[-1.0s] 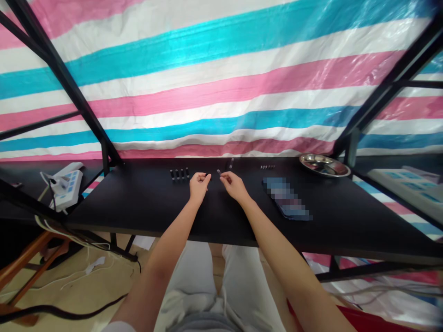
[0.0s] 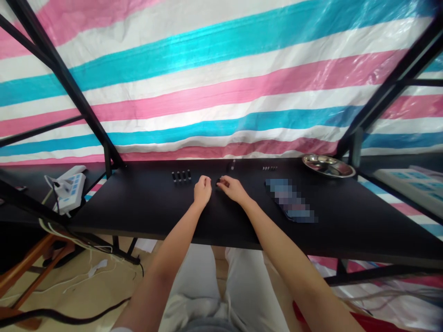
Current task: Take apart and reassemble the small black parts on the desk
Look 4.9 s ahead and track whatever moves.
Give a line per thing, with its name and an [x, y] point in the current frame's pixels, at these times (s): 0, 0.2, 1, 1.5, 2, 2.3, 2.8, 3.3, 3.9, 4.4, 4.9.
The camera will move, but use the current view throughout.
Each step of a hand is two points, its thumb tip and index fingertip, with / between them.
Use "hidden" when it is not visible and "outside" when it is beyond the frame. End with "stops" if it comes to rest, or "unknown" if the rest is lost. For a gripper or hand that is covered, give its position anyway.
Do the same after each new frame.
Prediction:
small black sleeve: [218, 182] [231, 169] [229, 169] [229, 169] [227, 171] [227, 171] [227, 171] hidden hidden hidden hidden
small black sleeve: [189, 174] [189, 174] [189, 174] [189, 174] [188, 174] [188, 174] [201, 177] [219, 182] [219, 183] [215, 183] [210, 178]
small silvery insert: hidden hidden hidden hidden hidden hidden [205, 177] [226, 183] [224, 184] [222, 183] [223, 174]
left hand: [209, 179]/[211, 182] [209, 180]/[212, 183] [211, 181]/[213, 184] [210, 181]/[212, 184] [196, 179]/[186, 168] [194, 177]/[185, 168] [198, 176]/[200, 173] [218, 184]/[218, 182] [215, 180]/[216, 190] [210, 178]/[212, 188] [206, 176]/[207, 184]
right hand: [218, 184]/[220, 185] [227, 172]/[229, 174] [231, 172]/[230, 170] [231, 171]/[232, 171] [231, 178]/[233, 173] [231, 180]/[228, 178] [225, 179]/[223, 178] [226, 174]/[223, 175] [223, 175]/[222, 176] [222, 176]/[221, 177] [230, 172]/[228, 172]

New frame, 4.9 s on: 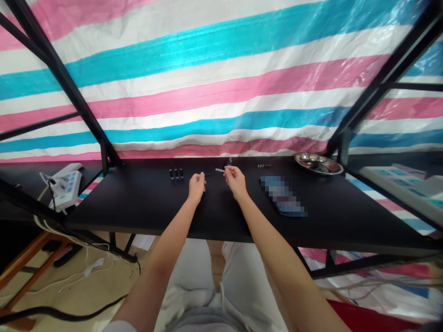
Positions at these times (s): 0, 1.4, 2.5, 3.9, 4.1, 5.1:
small silvery insert: [219, 171] [214, 183] [227, 169] stops
small black sleeve: [181, 172] [181, 172] [181, 172] [181, 172] [182, 173] [211, 176]
left hand: [203, 172]/[203, 181] [209, 182]/[209, 179] [211, 184]/[211, 182] [192, 177]/[178, 166] [190, 175]/[177, 166] [208, 175]/[209, 174]
right hand: [226, 169]/[224, 169] [210, 186]/[211, 186] [224, 173]/[224, 172] [229, 176]/[229, 179] [229, 175]/[229, 179] [214, 173]/[211, 175]

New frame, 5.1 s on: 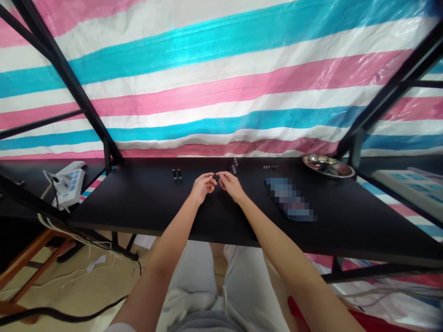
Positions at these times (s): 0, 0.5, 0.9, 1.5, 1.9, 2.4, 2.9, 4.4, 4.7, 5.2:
small black sleeve: [215, 177] [219, 178] [209, 175] [199, 173] [204, 173] [217, 177] [227, 172] hidden hidden hidden
small silvery insert: [219, 178] [225, 179] [216, 176] [234, 171] stops
small black sleeve: [179, 173] [179, 173] [179, 173] [179, 173] [179, 173] [179, 173] [179, 173] [189, 174] [215, 178] [217, 177]
left hand: [213, 175]/[213, 175] [217, 177]/[216, 187] [206, 170]/[207, 175] [205, 169]/[202, 175] [210, 171]/[207, 175] [222, 181]/[220, 181] [229, 174]/[227, 175] [194, 175]/[195, 173] [216, 177]/[215, 177] [216, 176]/[215, 183]
right hand: [219, 174]/[216, 176] [231, 170]/[226, 171] [218, 177]/[216, 179] [235, 175]/[233, 174] [234, 173]/[235, 175] [234, 178]/[238, 177] [234, 180]/[236, 182] [222, 182]/[222, 185] [220, 177]/[216, 178] [221, 174]/[219, 175]

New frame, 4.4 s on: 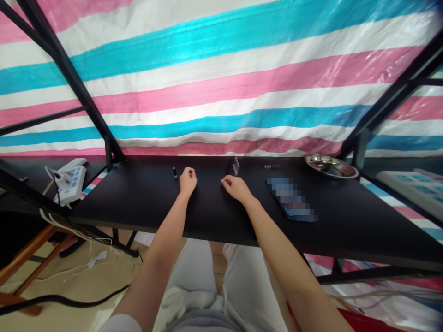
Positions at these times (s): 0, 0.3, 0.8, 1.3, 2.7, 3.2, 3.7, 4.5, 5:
small black sleeve: [190, 172] [215, 177] [218, 176] [208, 176] [210, 177] [223, 172] [228, 174] hidden hidden
small silvery insert: hidden [219, 177] [222, 177] [215, 177] [237, 174] [238, 174] [237, 174] [239, 171] hidden
left hand: [194, 173]/[196, 172] [217, 176]/[215, 176] [216, 174]/[215, 182] [208, 172]/[208, 178] [216, 179]/[213, 179] [226, 173]/[225, 173] [230, 176]/[228, 175] [201, 168]/[179, 160] [187, 168]/[170, 167]
right hand: [222, 181]/[222, 184] [220, 176]/[216, 177] [221, 173]/[219, 173] [218, 180]/[216, 179] [236, 177]/[238, 176] [236, 178]/[238, 179] [235, 177]/[235, 181] [233, 178]/[233, 182] [232, 179]/[232, 183]

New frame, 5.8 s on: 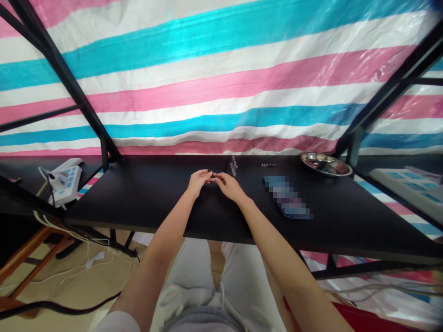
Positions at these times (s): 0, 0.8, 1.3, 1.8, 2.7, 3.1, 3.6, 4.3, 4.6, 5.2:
small black sleeve: [213, 175] [198, 174] [215, 177] [225, 174] hidden hidden hidden [220, 174] stops
small silvery insert: [217, 177] [214, 176] [233, 173] [235, 176] [235, 177] [235, 176] [235, 177] [234, 175] [228, 174] [227, 176]
left hand: [213, 172]/[211, 172] [203, 168]/[199, 169] [219, 179]/[218, 176] [228, 176]/[226, 174] [220, 183]/[220, 174] [226, 184]/[228, 170] [224, 179]/[224, 179] [221, 175]/[221, 174] [220, 173]/[219, 172] [221, 173]/[222, 167]
right hand: [217, 179]/[214, 177] [218, 183]/[218, 183] [233, 177]/[234, 178] [233, 179]/[236, 178] [233, 179]/[236, 178] [233, 179]/[236, 178] [233, 179]/[236, 178] [233, 179]/[234, 179] [227, 180]/[228, 180] [226, 181]/[226, 181]

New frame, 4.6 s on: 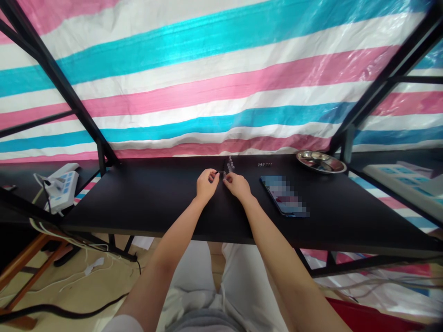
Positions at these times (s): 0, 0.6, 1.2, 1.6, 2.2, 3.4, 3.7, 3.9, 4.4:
small black sleeve: [216, 173] [217, 172] [218, 175] [213, 174] [210, 178] [171, 171] stops
small silvery insert: [225, 175] [224, 177] [222, 176] [217, 177] [214, 178] hidden hidden hidden hidden
left hand: [217, 174]/[216, 173] [218, 174]/[219, 168] [220, 179]/[218, 176] [219, 177]/[217, 180] [214, 176]/[211, 180] [174, 176]/[172, 176] [175, 177]/[172, 177] [175, 177]/[172, 178] [201, 192]/[203, 187]
right hand: [225, 181]/[225, 180] [223, 182]/[223, 182] [220, 181]/[221, 181] [220, 181]/[220, 180] [217, 181]/[216, 180] [228, 172]/[226, 174] [237, 177]/[236, 174] [234, 180]/[234, 178] [232, 177]/[233, 177]

